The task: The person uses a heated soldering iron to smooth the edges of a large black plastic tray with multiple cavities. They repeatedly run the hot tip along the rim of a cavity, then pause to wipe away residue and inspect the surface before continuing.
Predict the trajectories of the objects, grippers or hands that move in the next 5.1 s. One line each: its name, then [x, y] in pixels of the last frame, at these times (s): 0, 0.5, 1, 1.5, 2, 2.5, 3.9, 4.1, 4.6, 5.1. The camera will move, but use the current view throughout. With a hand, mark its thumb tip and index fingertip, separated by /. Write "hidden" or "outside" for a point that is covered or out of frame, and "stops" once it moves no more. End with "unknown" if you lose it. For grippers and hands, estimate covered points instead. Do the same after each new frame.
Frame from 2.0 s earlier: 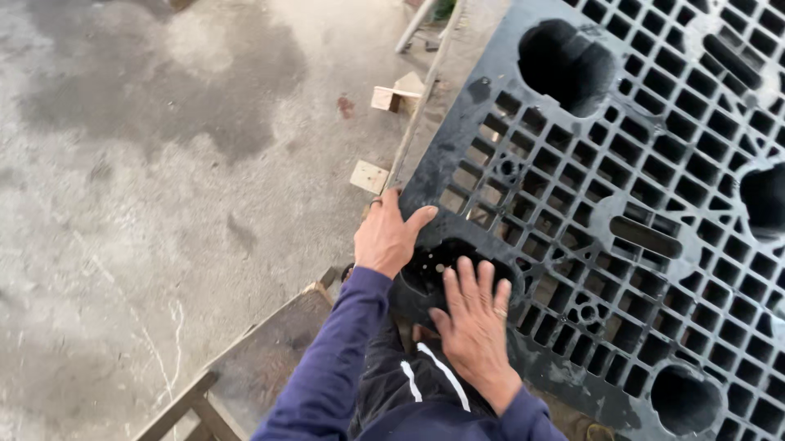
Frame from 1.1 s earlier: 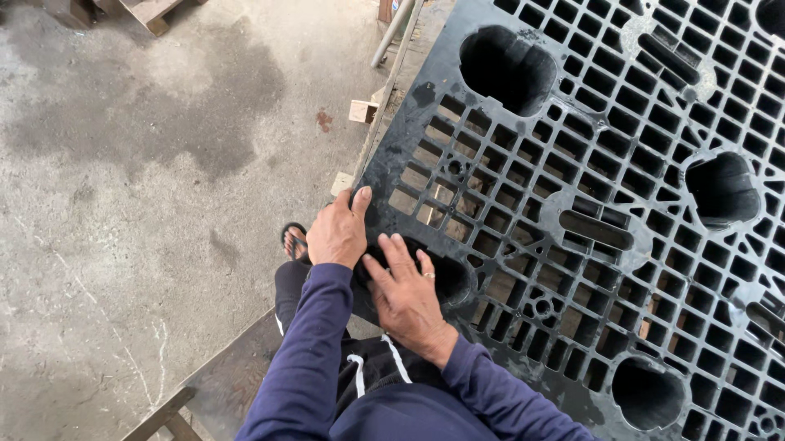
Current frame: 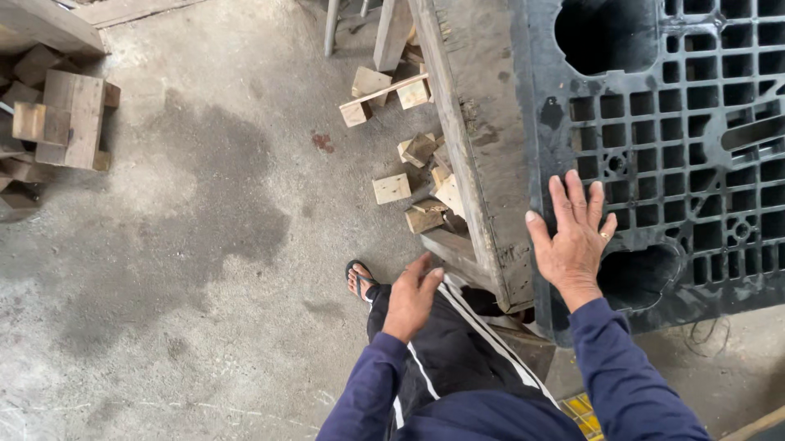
large black plastic pallet tray: [669, 147] [636, 117] [636, 117] [636, 117] [636, 117] [589, 115] [579, 103] [576, 97] [574, 106] [575, 110]
left hand: [439, 270]/[429, 252] [401, 262]/[391, 244] [388, 191]/[385, 180] outside outside outside outside outside outside outside
right hand: [528, 216]/[554, 180] [541, 208]/[553, 180] [537, 215]/[557, 184] [496, 7]/outside outside outside outside outside outside outside

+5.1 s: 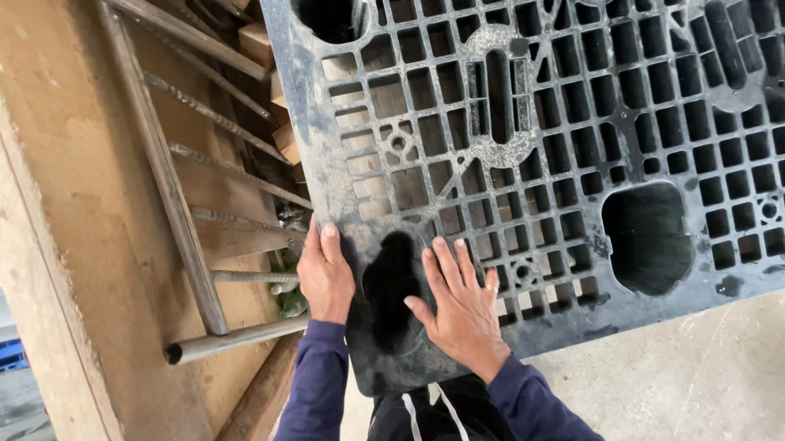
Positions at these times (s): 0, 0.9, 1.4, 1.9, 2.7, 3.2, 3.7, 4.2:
large black plastic pallet tray: [546, 147] [523, 170] [525, 177] [522, 167] stops
left hand: [327, 226]/[316, 210] [642, 306]/[656, 291] [620, 314]/[632, 310] [705, 316]/[701, 294] outside outside outside outside
right hand: [411, 298]/[429, 250] [682, 336]/[682, 308] [690, 346]/[687, 321] [717, 342]/[716, 310] outside outside outside outside

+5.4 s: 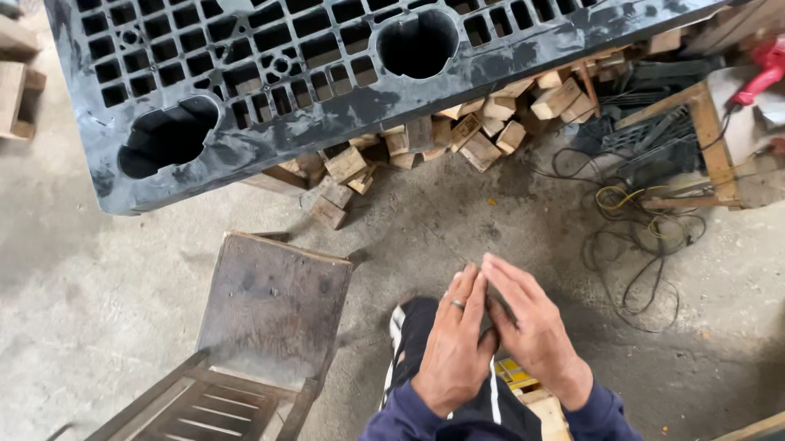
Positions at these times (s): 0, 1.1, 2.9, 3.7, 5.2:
large black plastic pallet tray: [294, 67] [294, 67] outside outside outside
left hand: [488, 335]/[477, 276] outside outside/[398, 7] outside [497, 42]/outside
right hand: [494, 302]/[490, 268] outside outside outside outside

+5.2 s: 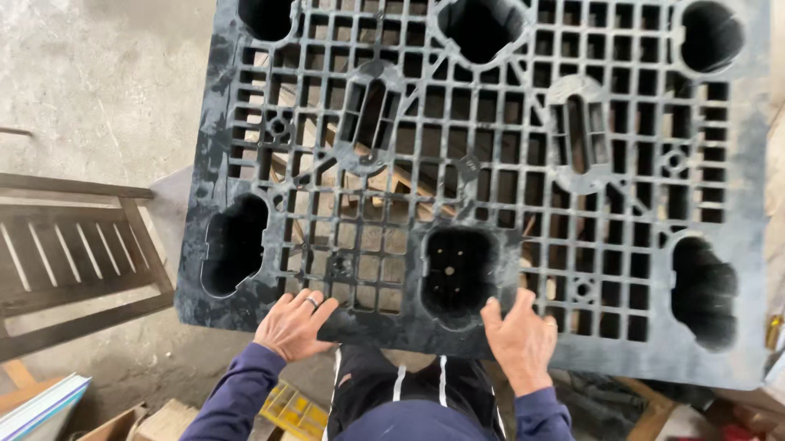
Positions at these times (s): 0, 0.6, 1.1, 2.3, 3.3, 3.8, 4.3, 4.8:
large black plastic pallet tray: [472, 159] [464, 154] [458, 163] [436, 202] [432, 178] stops
left hand: [331, 341]/[334, 295] [339, 339]/[335, 297] [331, 329]/[331, 282] [449, 356]/[468, 317] [475, 352]/[454, 348] [442, 347]/[472, 345] [433, 336]/[467, 345] [556, 389]/[561, 385]
right hand: [490, 298]/[519, 292] [495, 298]/[521, 293] [493, 294]/[519, 283] [502, 364]/[529, 327] [483, 439]/[481, 423] [489, 439]/[483, 423] [492, 430]/[486, 418] [586, 419]/[580, 402]

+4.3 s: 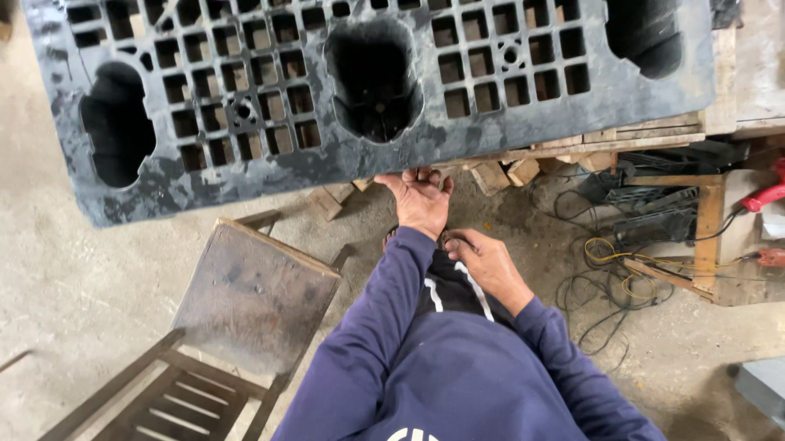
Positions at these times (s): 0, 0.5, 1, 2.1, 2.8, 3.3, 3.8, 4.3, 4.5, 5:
green-handled soldering iron: hidden hidden outside outside [653, 202] [508, 249] [459, 192] [455, 166] [448, 157] [443, 144]
left hand: [376, 174]/[414, 172] [514, 186]/[521, 185] outside outside [518, 213]/[517, 204] [382, 178]/[343, 137] [334, 146]/[315, 148] [380, 158]/[346, 157] [416, 155]/[401, 145] [411, 160]/[397, 148]
right hand: [457, 241]/[451, 235] [551, 206]/[543, 196] outside outside [617, 247]/[620, 231] [512, 278]/[508, 258] [466, 215]/[460, 196] [455, 187]/[457, 165] [450, 179]/[452, 155] [448, 170]/[450, 147]

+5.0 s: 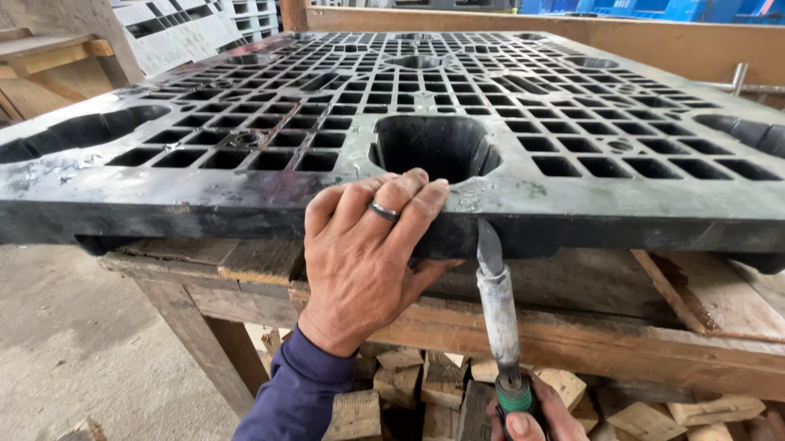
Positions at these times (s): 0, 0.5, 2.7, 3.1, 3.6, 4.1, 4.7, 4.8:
green-handled soldering iron: [504, 343] hidden [485, 343] [482, 343] [491, 343] [492, 352] stops
left hand: [458, 262]/[438, 184] [451, 256]/[437, 182] [432, 257]/[436, 181] [430, 259]/[433, 184] [437, 258]/[438, 184] [428, 257]/[434, 188] [428, 252]/[433, 187] [427, 250]/[434, 187]

